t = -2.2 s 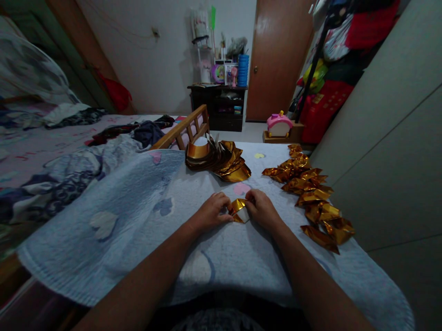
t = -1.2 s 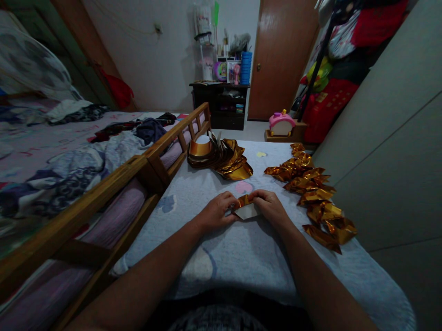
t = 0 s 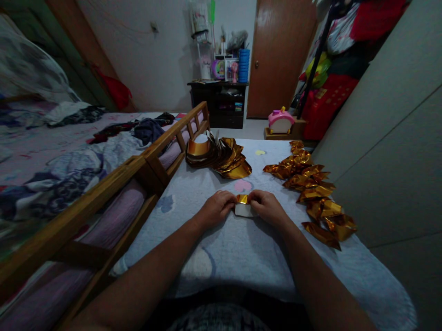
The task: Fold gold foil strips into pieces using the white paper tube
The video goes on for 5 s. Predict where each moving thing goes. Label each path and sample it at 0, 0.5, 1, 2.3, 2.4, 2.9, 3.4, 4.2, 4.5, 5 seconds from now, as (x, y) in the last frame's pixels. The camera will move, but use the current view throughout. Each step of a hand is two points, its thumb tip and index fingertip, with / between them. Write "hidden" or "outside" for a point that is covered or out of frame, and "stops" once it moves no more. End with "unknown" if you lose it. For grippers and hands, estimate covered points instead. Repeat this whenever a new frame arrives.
left hand: (232, 206)/(237, 207) (234, 206)/(237, 206) (234, 204)/(238, 203) (247, 219)/(242, 214) (246, 218)/(242, 215) (244, 221)/(244, 216) (243, 216)/(242, 216) stops
right hand: (253, 203)/(247, 204) (257, 206)/(247, 206) (257, 211)/(249, 210) (249, 216)/(249, 215) (248, 215)/(249, 213) (249, 215)/(249, 215) (255, 212)/(250, 212) (250, 213)/(250, 212) stops

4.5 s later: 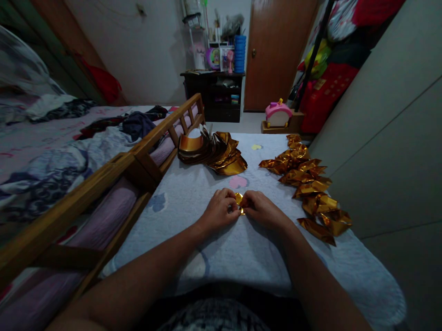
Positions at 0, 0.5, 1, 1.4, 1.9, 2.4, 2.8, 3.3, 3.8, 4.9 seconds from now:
left hand: (238, 211)/(236, 213) (239, 212)/(237, 211) (236, 213)/(238, 212) (235, 213)/(239, 212) (234, 219)/(239, 213) (233, 217)/(237, 210) (225, 205)/(234, 197) (230, 203)/(232, 204) (230, 206)/(231, 208) (232, 200)/(227, 204)

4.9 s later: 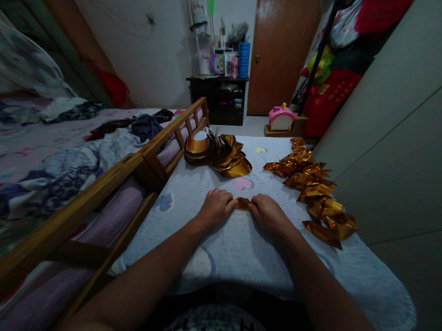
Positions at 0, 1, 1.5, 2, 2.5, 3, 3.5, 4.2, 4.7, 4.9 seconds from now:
left hand: (236, 201)/(232, 205) (240, 206)/(239, 204) (243, 206)/(238, 210) (241, 205)/(237, 210) (236, 202)/(233, 208) (239, 200)/(230, 208) (239, 198)/(238, 189) (237, 200)/(237, 196) (235, 199)/(238, 196) (234, 197)/(240, 192)
right hand: (249, 205)/(250, 210) (248, 205)/(248, 204) (246, 204)/(249, 208) (246, 203)/(249, 207) (253, 203)/(254, 209) (249, 204)/(249, 206) (249, 197)/(250, 199) (249, 202)/(252, 199) (251, 202)/(247, 198) (251, 200)/(246, 191)

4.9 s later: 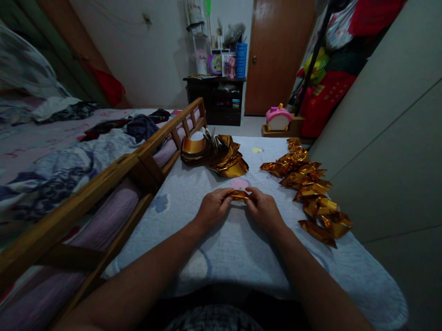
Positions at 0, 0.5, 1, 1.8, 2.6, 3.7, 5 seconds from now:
right hand: (248, 200)/(243, 191) (249, 198)/(244, 193) (249, 199)/(245, 196) (249, 199)/(245, 199) (249, 199)/(244, 196) (249, 199)/(244, 196) (248, 190)/(249, 191)

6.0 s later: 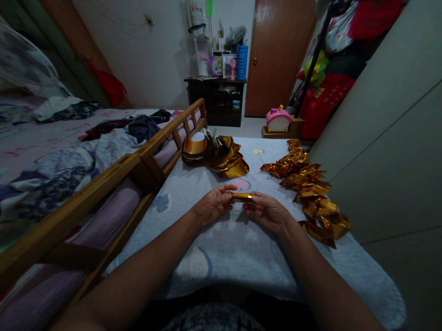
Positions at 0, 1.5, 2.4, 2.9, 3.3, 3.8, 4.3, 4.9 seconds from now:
left hand: (234, 196)/(235, 189) (232, 199)/(231, 200) (232, 200)/(232, 195) (229, 201)/(230, 195) (230, 200)/(229, 196) (228, 196)/(228, 196) (228, 194)/(227, 193) (229, 193)/(227, 190)

